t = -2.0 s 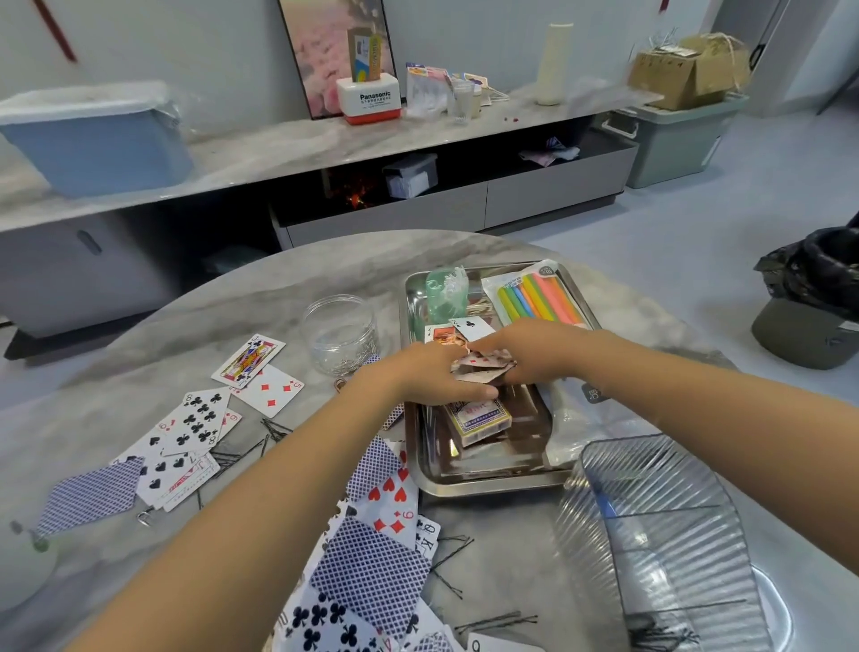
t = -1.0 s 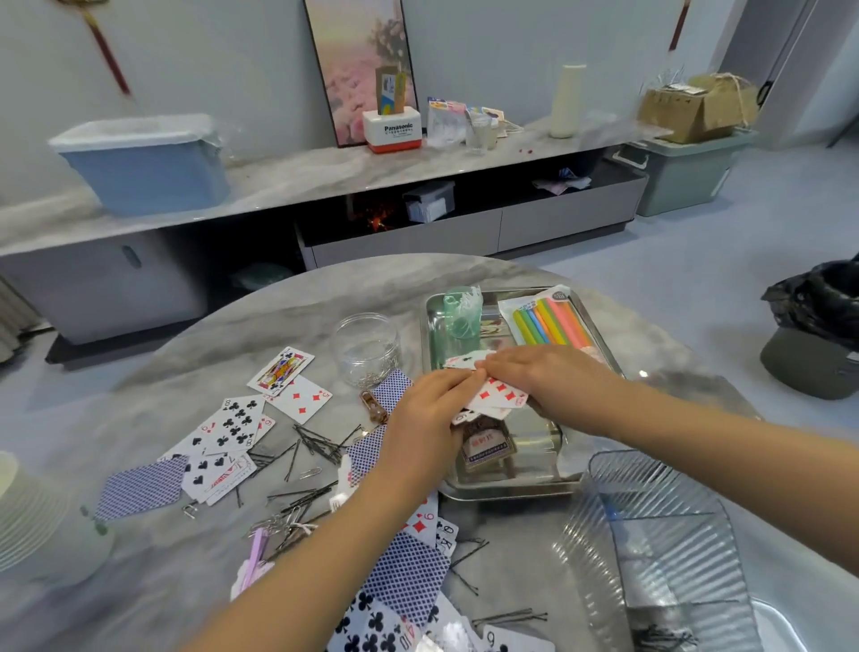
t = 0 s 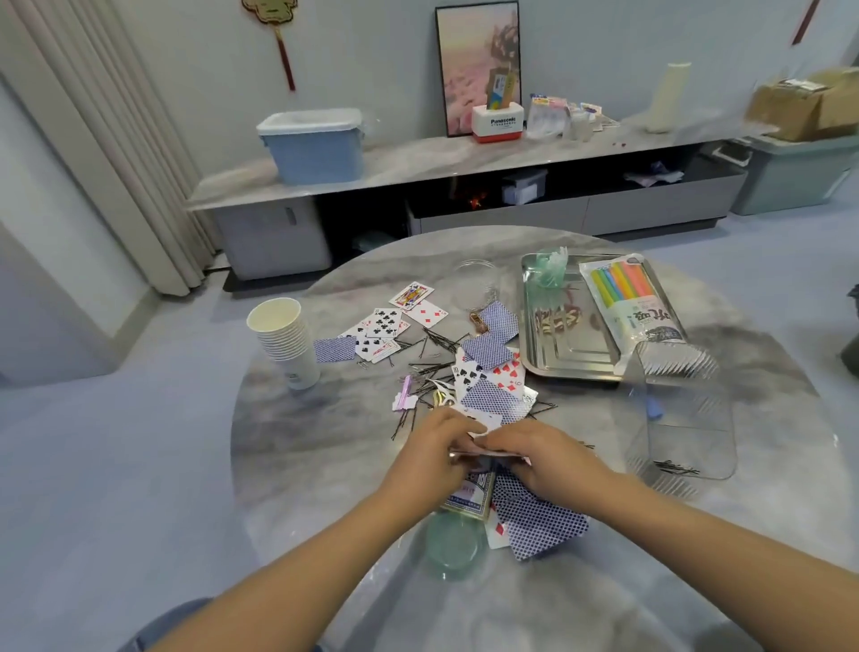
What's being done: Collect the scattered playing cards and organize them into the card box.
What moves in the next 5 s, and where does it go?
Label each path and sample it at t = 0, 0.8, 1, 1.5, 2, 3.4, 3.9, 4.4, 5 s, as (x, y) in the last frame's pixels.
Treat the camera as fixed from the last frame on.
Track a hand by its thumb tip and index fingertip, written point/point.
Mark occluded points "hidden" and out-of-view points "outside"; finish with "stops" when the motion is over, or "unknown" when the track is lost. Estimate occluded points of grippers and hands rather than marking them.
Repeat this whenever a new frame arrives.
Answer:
playing card box: (468, 495) (469, 499) (469, 499) (469, 499) (469, 499) (469, 499) (469, 499) (469, 499) (449, 537)
stack of playing cards: (483, 437) (495, 465) (491, 470) (480, 464) (514, 425) (525, 431) (519, 416) (521, 442) (513, 450)
left hand: (466, 459)/(485, 426) (484, 417)/(482, 378) (490, 435)/(479, 389) (471, 447)/(461, 407) (466, 404)/(466, 392) (513, 444)/(511, 417) (496, 422)/(500, 410) (510, 447)/(513, 440) (477, 495)/(460, 448)
right hand: (506, 461)/(469, 440) (519, 469)/(533, 457) (510, 472)/(530, 449) (485, 459)/(494, 458) (524, 413)/(524, 419) (531, 436)/(530, 423) (534, 422)/(532, 394) (532, 439)/(522, 434) (529, 439)/(525, 439)

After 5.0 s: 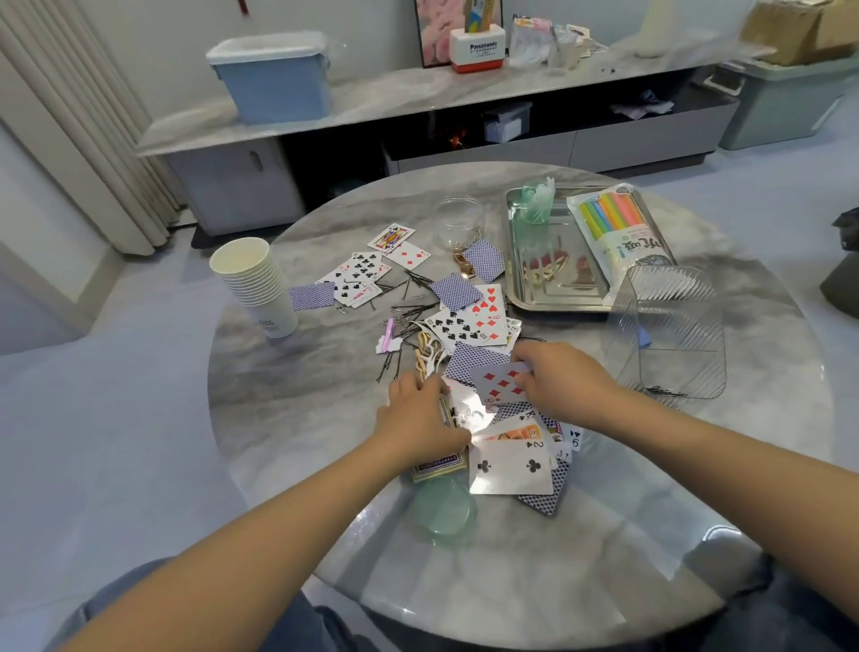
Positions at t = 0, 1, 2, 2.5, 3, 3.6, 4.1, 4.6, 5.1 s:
playing card box: (438, 462) (348, 399) stops
stack of playing cards: (502, 382) (500, 464) (504, 465) (509, 422) (517, 396) (494, 401) (482, 396) (434, 410) (430, 413)
bunch of cards with red diamond face: hidden hidden hidden hidden hidden (519, 474) (519, 474) (504, 470) (506, 429)
left hand: (466, 429)/(447, 386) (493, 485)/(485, 429) (493, 478)/(488, 445) (442, 435)/(473, 383) (448, 399)/(450, 380) (490, 408)/(495, 380) (471, 386)/(484, 375) (424, 397)/(440, 389) (415, 406)/(433, 391)
right hand: (518, 370)/(514, 371) (496, 474)/(491, 419) (507, 475)/(500, 423) (520, 437)/(515, 410) (531, 400)/(521, 386) (507, 410)/(495, 394) (490, 388)/(493, 376) (504, 489)/(515, 423) (511, 433)/(509, 418)

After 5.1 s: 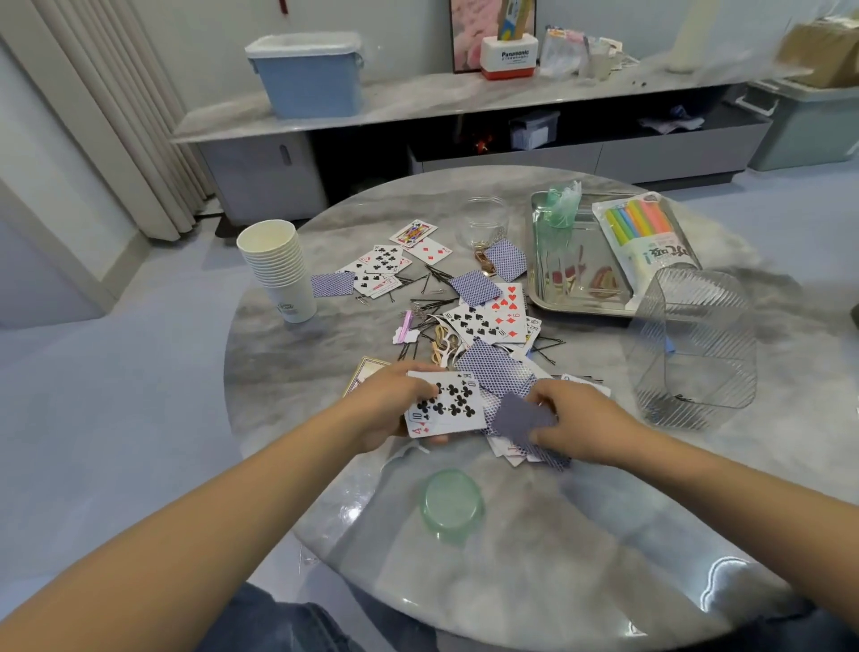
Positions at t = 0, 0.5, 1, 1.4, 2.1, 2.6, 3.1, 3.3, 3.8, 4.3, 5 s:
stack of playing cards: (446, 402) (450, 395) (413, 384) (406, 381) (428, 388) (458, 390) (446, 403) (450, 405) (464, 393) (457, 380) (460, 366)
bunch of cards with red diamond face: (523, 422) (457, 391) hidden hidden hidden hidden hidden hidden hidden hidden hidden
bunch of cards with six of clubs: (493, 368) (493, 368) (454, 374) (445, 389) (475, 365) (449, 370) hidden hidden hidden hidden hidden
bunch of cards with five of spades: hidden hidden hidden hidden (533, 426) (533, 426) (533, 426) (533, 426) (533, 426) (534, 422) (543, 375)
left hand: (431, 394)/(450, 380) (431, 392)/(444, 382) (400, 374)/(409, 362) (394, 370)/(400, 363) (415, 382)/(423, 364) (447, 393)/(462, 364) (432, 402)/(437, 370) (433, 414)/(442, 370) (437, 383)/(450, 368) (430, 374)/(444, 362) (427, 363)/(439, 349)
right hand: (527, 428)/(526, 412) (484, 380)/(473, 353) (476, 421)/(471, 368) (490, 405)/(479, 383) (511, 350)/(504, 351) (468, 378)/(475, 335) (473, 406)/(463, 369) (464, 416)/(455, 377) (482, 387)/(473, 367) (559, 454)/(513, 382) (543, 372)/(536, 362)

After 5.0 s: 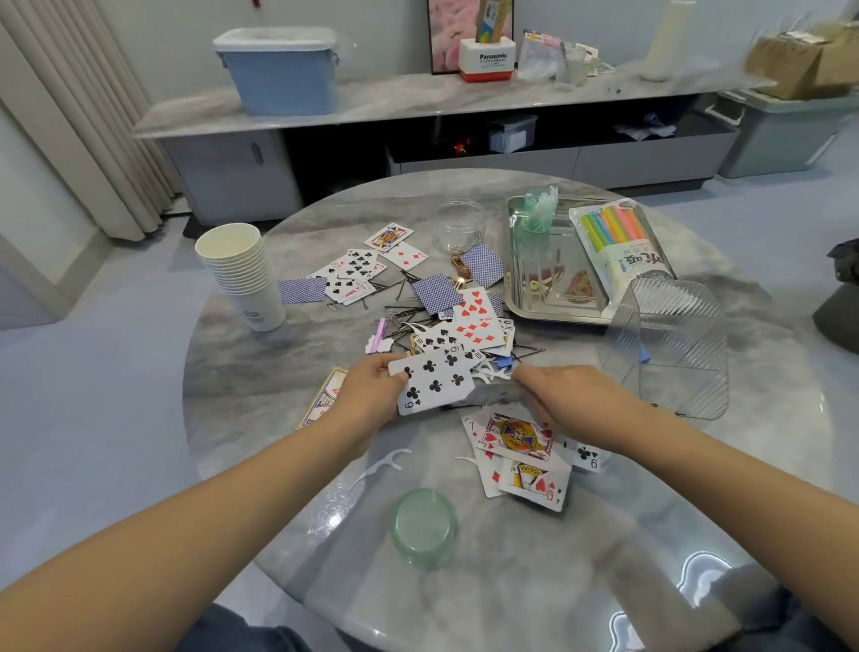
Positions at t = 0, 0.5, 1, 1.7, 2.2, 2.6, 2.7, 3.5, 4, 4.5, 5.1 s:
stack of playing cards: (434, 379) (438, 393) (441, 402) (431, 408) (433, 385) (437, 375) (437, 373) (472, 406) (476, 414) (451, 404) (452, 397)
bunch of cards with five of spades: (517, 394) (499, 385) (444, 401) hidden hidden hidden hidden hidden hidden hidden hidden
bunch of cards with jack of hearts: (523, 450) (523, 450) (523, 450) (523, 450) (489, 456) (507, 433) (514, 424) (506, 378) (484, 411) hidden hidden
left hand: (400, 376)/(412, 362) (422, 384)/(435, 369) (420, 405)/(428, 374) (405, 399)/(414, 387) (407, 377)/(412, 361) (413, 366)/(419, 352) (411, 368)/(420, 353) (472, 402)/(471, 379) (458, 409)/(468, 385) (436, 410)/(439, 378) (429, 387)/(440, 376)
right hand: (519, 385)/(512, 374) (509, 356)/(488, 333) (447, 385)/(445, 338) (460, 404)/(442, 374) (486, 477)/(514, 398) (505, 445)/(526, 417) (514, 423)/(532, 410) (496, 378)/(506, 358) (490, 406)/(494, 386) (459, 407)/(463, 380) (496, 403)/(490, 363)

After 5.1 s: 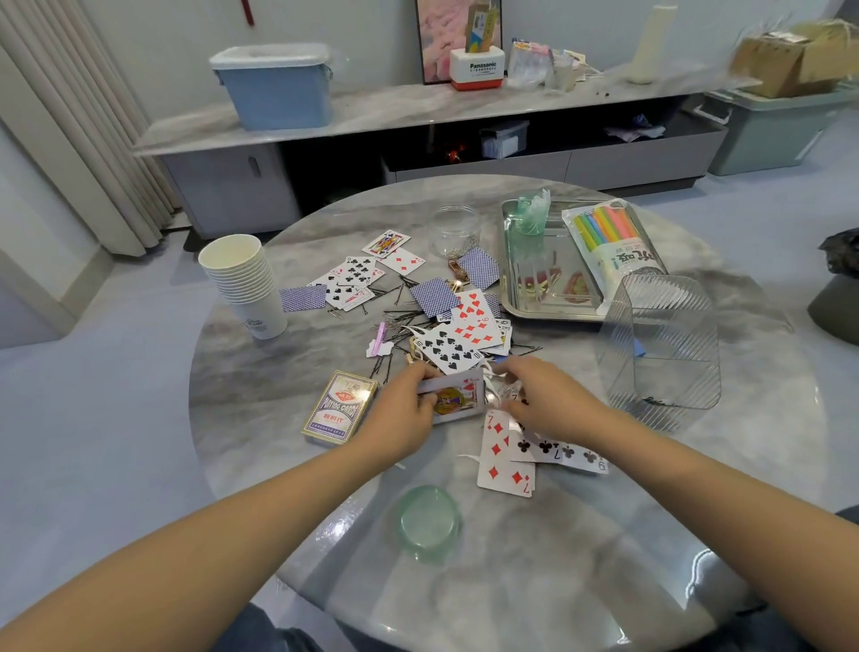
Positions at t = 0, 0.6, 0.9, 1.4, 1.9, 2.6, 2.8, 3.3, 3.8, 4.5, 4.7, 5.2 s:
stack of playing cards: (452, 397) (447, 387) (443, 388) (459, 383) (471, 390) (469, 390) (467, 389) (466, 409) (460, 409) (451, 369) (409, 342) (398, 316)
bunch of cards with seven of clubs: (534, 452) (519, 450) (502, 461) (565, 447) (558, 451) (550, 460) (547, 460) (504, 393) hidden hidden hidden hidden
left hand: (430, 387)/(440, 377) (426, 378)/(431, 369) (423, 380)/(428, 370) (439, 376)/(443, 366) (453, 381)/(457, 370) (450, 380)/(455, 369) (448, 378)/(454, 369) (452, 394)/(472, 385) (435, 414)/(454, 389) (424, 356)/(434, 342) (378, 325)/(389, 315) (370, 306)/(380, 294)
right hand: (496, 401)/(488, 362) (499, 455)/(507, 392) (484, 473)/(497, 403) (547, 450)/(570, 413) (541, 457)/(557, 414) (535, 472)/(549, 417) (533, 474)/(543, 418) (511, 384)/(512, 370) (468, 416)/(462, 365) (461, 364)/(454, 347) (448, 337)/(464, 305) (445, 368)/(474, 318)

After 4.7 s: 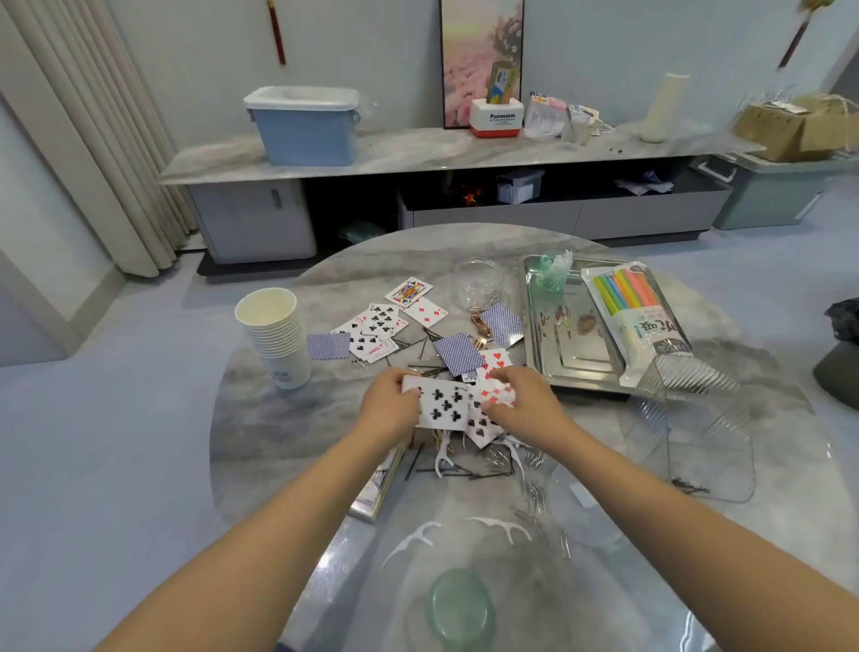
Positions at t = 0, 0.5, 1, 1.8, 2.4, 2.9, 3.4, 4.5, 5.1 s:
stack of playing cards: (438, 403) (427, 375) (433, 381) (419, 368) (420, 365) (419, 364) (420, 362) (488, 431) (494, 438)
bunch of cards with ten of spades: (487, 406) (482, 402) (498, 403) (482, 411) (490, 411) (483, 423) (472, 449) (491, 432) hidden
left hand: (408, 385)/(418, 374) (399, 362)/(409, 351) (406, 366)/(420, 355) (391, 354)/(400, 341) (392, 352)/(397, 338) (392, 350)/(398, 336) (393, 349)/(399, 337) (464, 430)/(483, 407) (474, 430)/(487, 411)
right hand: (477, 401)/(492, 366) (470, 430)/(499, 377) (511, 410)/(516, 408) (495, 413)/(473, 375) (495, 410)/(503, 389) (482, 431)/(501, 391) (481, 441)/(480, 423) (491, 436)/(495, 405) (496, 441)/(499, 416)

